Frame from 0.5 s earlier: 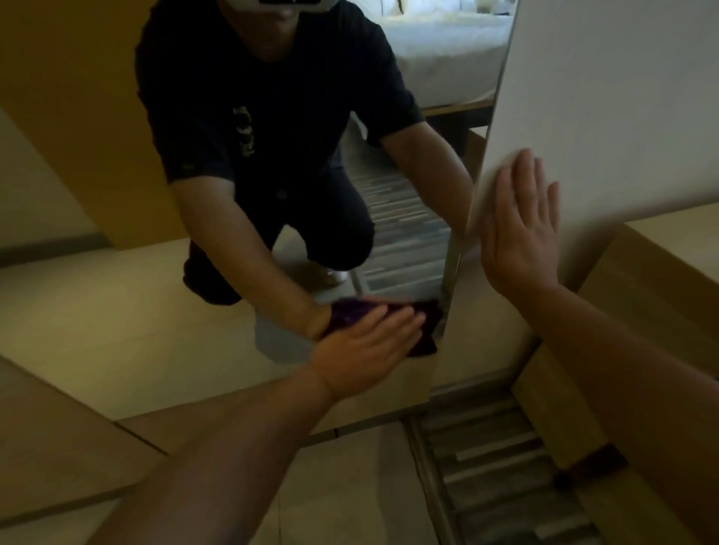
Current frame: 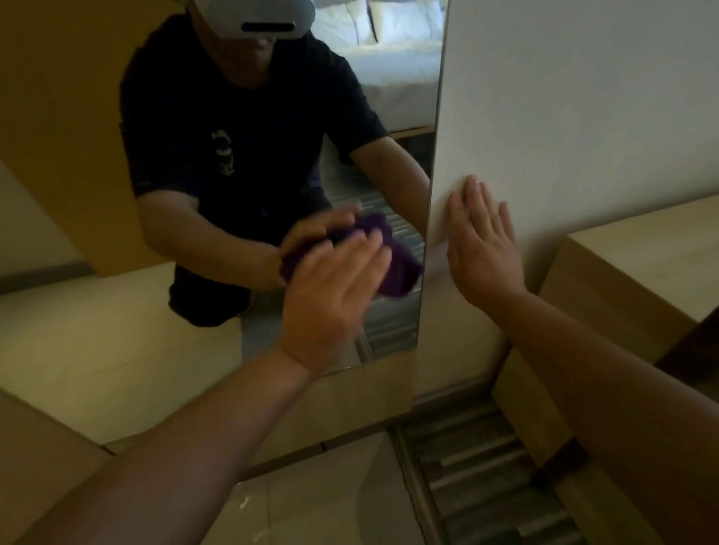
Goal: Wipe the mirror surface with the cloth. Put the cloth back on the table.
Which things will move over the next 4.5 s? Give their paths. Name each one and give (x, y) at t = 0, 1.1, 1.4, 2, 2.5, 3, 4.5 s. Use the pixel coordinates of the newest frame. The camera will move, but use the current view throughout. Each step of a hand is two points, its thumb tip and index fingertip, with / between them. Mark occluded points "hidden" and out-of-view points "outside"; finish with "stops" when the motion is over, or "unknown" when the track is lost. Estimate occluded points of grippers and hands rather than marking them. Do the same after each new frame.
purple cloth: (368, 265) (371, 411) (330, 416) hidden hidden hidden outside
left hand: (369, 276)/(382, 244) (375, 387)/(390, 369) (367, 366)/(397, 363) unknown
right hand: (451, 237)/(458, 188) (451, 252)/(456, 212) (448, 354)/(430, 245) unknown

